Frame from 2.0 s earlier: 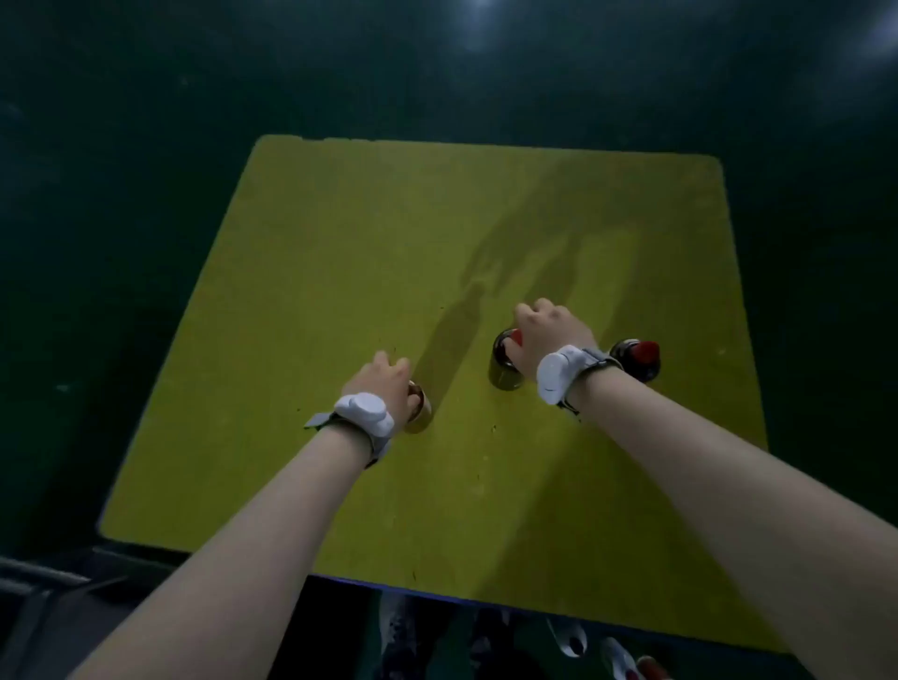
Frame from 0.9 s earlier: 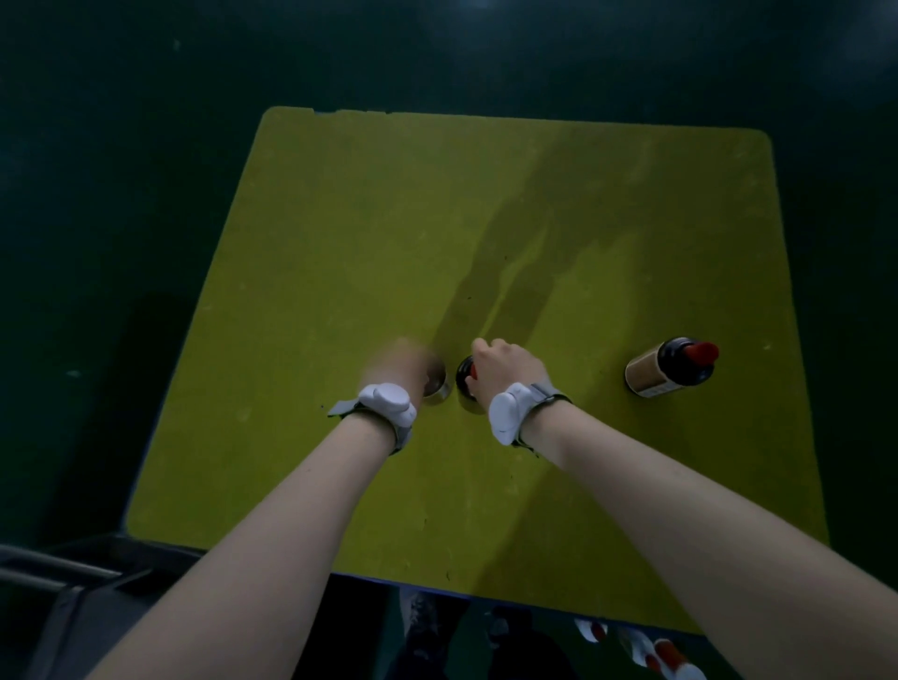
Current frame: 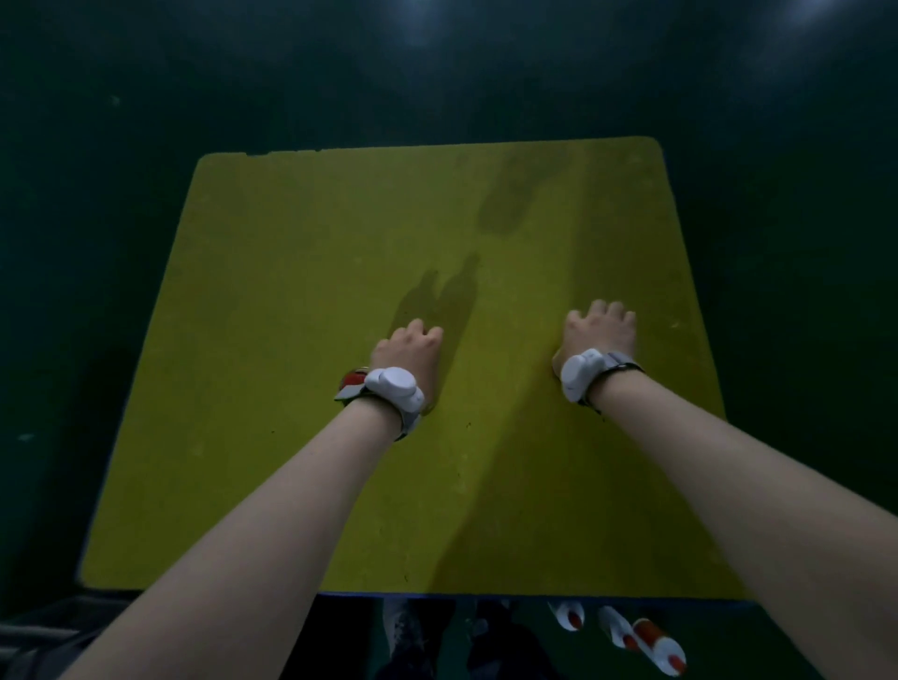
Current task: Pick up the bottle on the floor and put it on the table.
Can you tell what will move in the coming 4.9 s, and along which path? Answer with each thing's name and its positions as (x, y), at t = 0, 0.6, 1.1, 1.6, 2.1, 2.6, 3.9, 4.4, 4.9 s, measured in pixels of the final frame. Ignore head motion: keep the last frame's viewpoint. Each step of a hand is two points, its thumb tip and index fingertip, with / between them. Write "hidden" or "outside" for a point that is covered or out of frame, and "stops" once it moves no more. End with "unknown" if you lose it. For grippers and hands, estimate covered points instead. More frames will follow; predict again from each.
dark bottle with red cap and white label: (564, 357) (548, 364) (445, 386) (455, 388) stops
left hand: (414, 356)/(431, 344) (413, 379)/(417, 375) (363, 405)/(369, 380) (350, 431)/(356, 404) (399, 527)/(402, 487) outside/(484, 673) (603, 660)/(593, 626) (581, 631)/(576, 609) (573, 631)/(566, 609)
right hand: (582, 336)/(583, 325) (563, 357)/(564, 349) (455, 369)/(453, 368) (458, 372)/(457, 367) (516, 475)/(516, 462) outside/(599, 668) (666, 676)/(662, 663) outside/(628, 646) (631, 650)/(628, 636)

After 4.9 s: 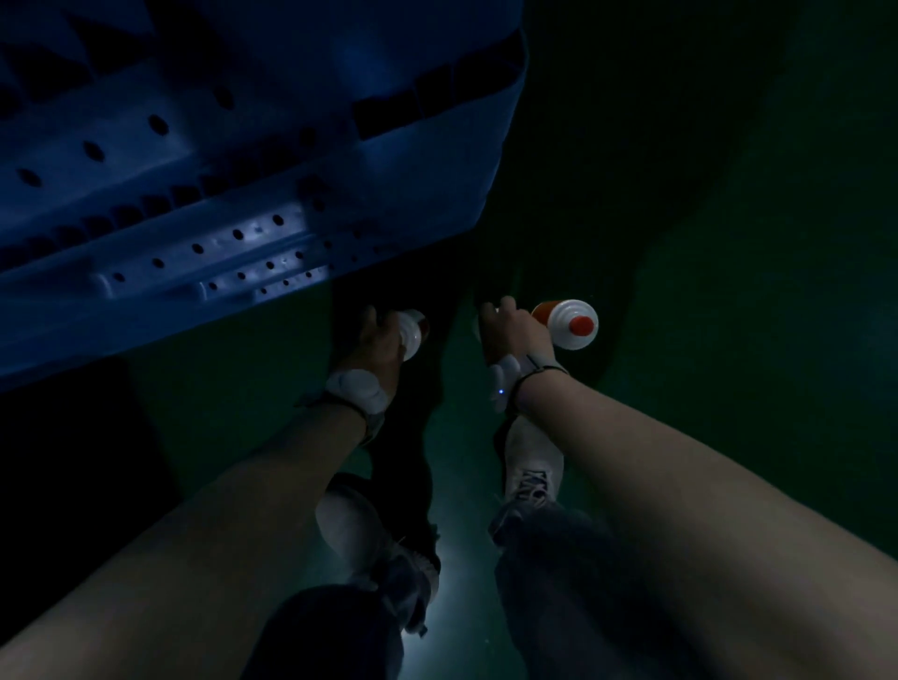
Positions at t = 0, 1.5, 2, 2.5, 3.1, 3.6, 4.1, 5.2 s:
small white bottle with yellow label: (483, 328) hidden outside outside outside stops
round white bottle with orange-red label: (567, 324) (567, 324) (567, 324) (567, 324) (567, 324) (567, 324) (567, 324) (549, 329)

